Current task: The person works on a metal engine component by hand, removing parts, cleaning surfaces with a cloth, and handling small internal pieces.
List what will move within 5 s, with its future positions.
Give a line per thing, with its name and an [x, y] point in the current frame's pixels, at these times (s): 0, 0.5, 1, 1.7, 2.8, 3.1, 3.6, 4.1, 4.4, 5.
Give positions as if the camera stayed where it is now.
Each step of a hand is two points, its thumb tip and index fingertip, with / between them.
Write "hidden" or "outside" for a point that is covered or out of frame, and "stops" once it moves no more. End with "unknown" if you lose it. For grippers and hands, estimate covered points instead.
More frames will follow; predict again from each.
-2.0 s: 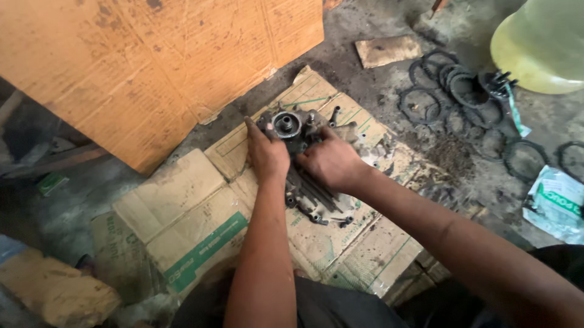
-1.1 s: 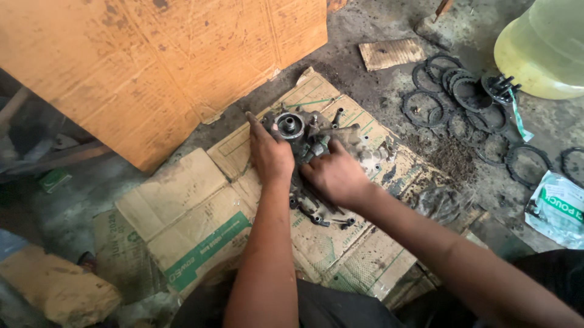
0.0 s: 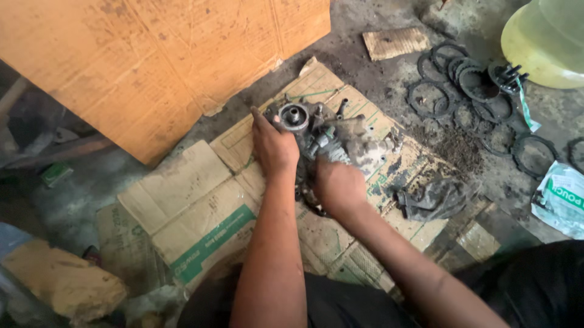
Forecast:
right hand: [318, 173]/[323, 167] [325, 164]/[319, 162] [325, 173]/[329, 166] [322, 161]/[313, 157] [321, 155]/[316, 155] [328, 161]/[325, 157] [332, 163]/[333, 163] [335, 178]/[339, 172] [350, 159]/[334, 145] [335, 177]/[339, 183]

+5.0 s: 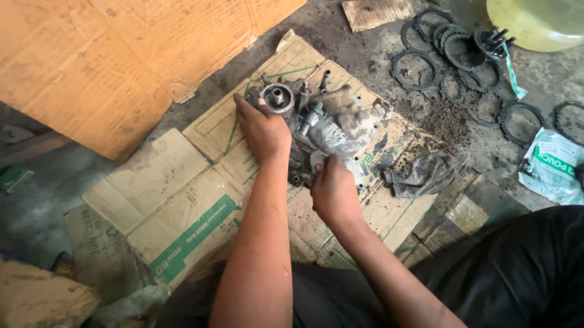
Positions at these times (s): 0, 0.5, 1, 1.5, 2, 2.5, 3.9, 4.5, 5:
small flat metal scraper: [318, 161] [310, 164] [309, 168] [309, 177] [302, 166] [299, 180] [315, 173] [329, 160] hidden
left hand: [261, 99]/[233, 93] [264, 103]/[237, 97] [261, 100]/[231, 94] [262, 102]/[234, 97] [261, 102]/[235, 98] [259, 102]/[234, 97] [272, 96]/[235, 86] stops
right hand: [320, 163]/[324, 169] [313, 161]/[313, 176] [310, 166]/[314, 179] [310, 180]/[312, 185] [303, 168]/[290, 165] [297, 184]/[300, 179] [308, 179]/[305, 178] [325, 169]/[315, 175] [317, 127]/[307, 121]

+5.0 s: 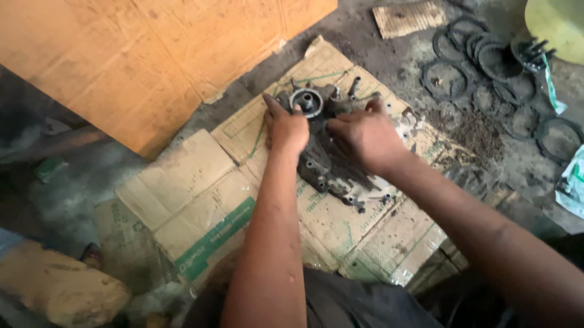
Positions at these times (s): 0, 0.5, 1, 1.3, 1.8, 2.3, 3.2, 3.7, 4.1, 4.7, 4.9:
right hand: [342, 134]/[332, 129] [338, 148]/[325, 137] [329, 153]/[322, 144] [339, 167]/[340, 158] [354, 158]/[340, 144] [336, 151]/[333, 147] [338, 154]/[335, 141] [337, 145]/[328, 134] [332, 142]/[324, 132] [337, 164]/[331, 157] [367, 156]/[358, 150]

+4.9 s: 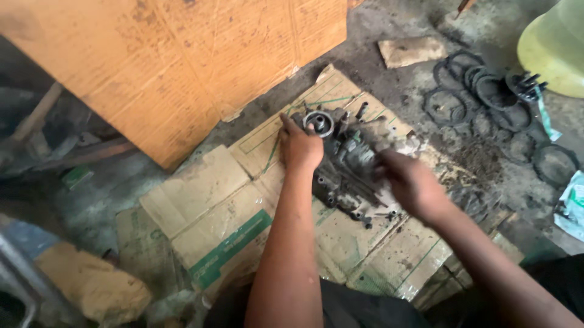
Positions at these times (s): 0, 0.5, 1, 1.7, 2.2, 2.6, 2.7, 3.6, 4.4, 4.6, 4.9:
greasy metal engine cover: [347, 167] [357, 160] [350, 164] [349, 165] [349, 166] [349, 161] [350, 161] [346, 167] [350, 162] [351, 162] [346, 164]
small flat metal scraper: hidden [509, 171] [360, 146] [340, 147] [337, 153] [347, 150] [357, 153] [339, 132] [351, 121] [344, 135] [345, 125]
left hand: [311, 123]/[278, 113] [313, 116]/[286, 119] [296, 115]/[279, 120] [296, 115]/[284, 123] [297, 116]/[280, 119] [296, 117]/[288, 121] [296, 114]/[283, 118] [286, 118]/[278, 112] [291, 114]/[281, 108] [290, 112]/[280, 106] [285, 113]/[277, 111]
right hand: [382, 168]/[374, 163] [499, 175]/[499, 166] [377, 167]/[368, 158] [354, 165]/[348, 155] [346, 171]/[341, 167] [351, 170]/[348, 159] [358, 167]/[360, 158] [345, 132]/[352, 138] [354, 125]/[361, 131] [344, 137]/[350, 141] [352, 138]/[347, 132]

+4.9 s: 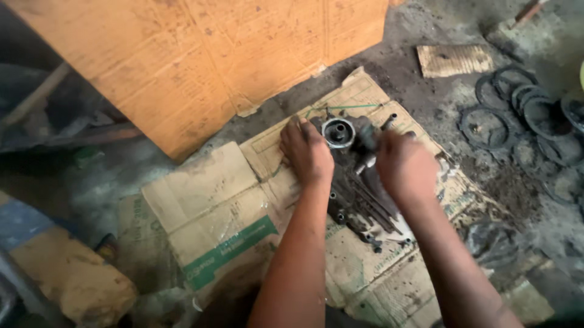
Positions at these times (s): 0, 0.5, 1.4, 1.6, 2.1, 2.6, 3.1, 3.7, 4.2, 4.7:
greasy metal engine cover: [365, 182] [369, 179] [369, 174] [373, 173] [376, 178] [374, 179] [370, 178] [371, 178] [374, 172] [382, 180]
small flat metal scraper: [370, 138] [376, 144] [354, 153] [362, 146] [368, 142] [363, 142] [351, 137] [349, 137] [425, 165] [577, 200]
left hand: [304, 119]/[295, 115] [309, 115]/[298, 112] [314, 115]/[303, 112] [315, 116]/[304, 114] [313, 117]/[303, 114] [314, 115]/[305, 113] [315, 113]/[304, 116] [315, 109]/[302, 113] [319, 106]/[302, 111] [335, 109]/[318, 133]
right hand: [375, 155]/[370, 147] [374, 150]/[374, 151] [366, 151]/[368, 156] [372, 149]/[377, 155] [372, 152]/[372, 152] [378, 157]/[364, 151] [369, 151]/[365, 143] [367, 157]/[362, 149] [441, 171]/[434, 164] [583, 206]/[580, 205]

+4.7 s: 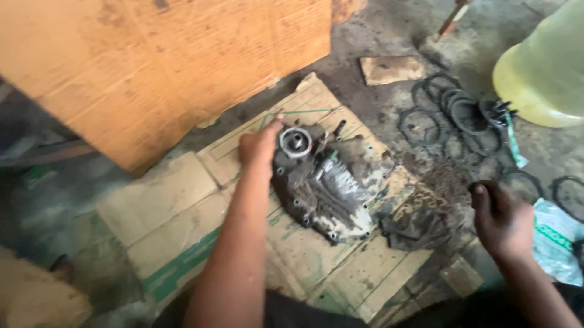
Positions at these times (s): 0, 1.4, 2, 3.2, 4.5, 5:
greasy metal engine cover: [328, 182] [322, 192] [321, 191] [325, 193] [321, 186] [324, 184]
small flat metal scraper: [476, 187] [366, 188] [368, 188] [372, 175] [380, 166] [363, 180]
left hand: [281, 121]/[269, 143] [267, 125]/[256, 156] [266, 124]/[256, 155] [269, 124]/[261, 153] [269, 120]/[254, 147] [276, 126]/[259, 149]
right hand: [480, 191]/[479, 191] [372, 191]/[370, 191] [371, 185]/[372, 186] [379, 181]/[376, 173] [382, 175]/[380, 171] [366, 179]/[371, 202]

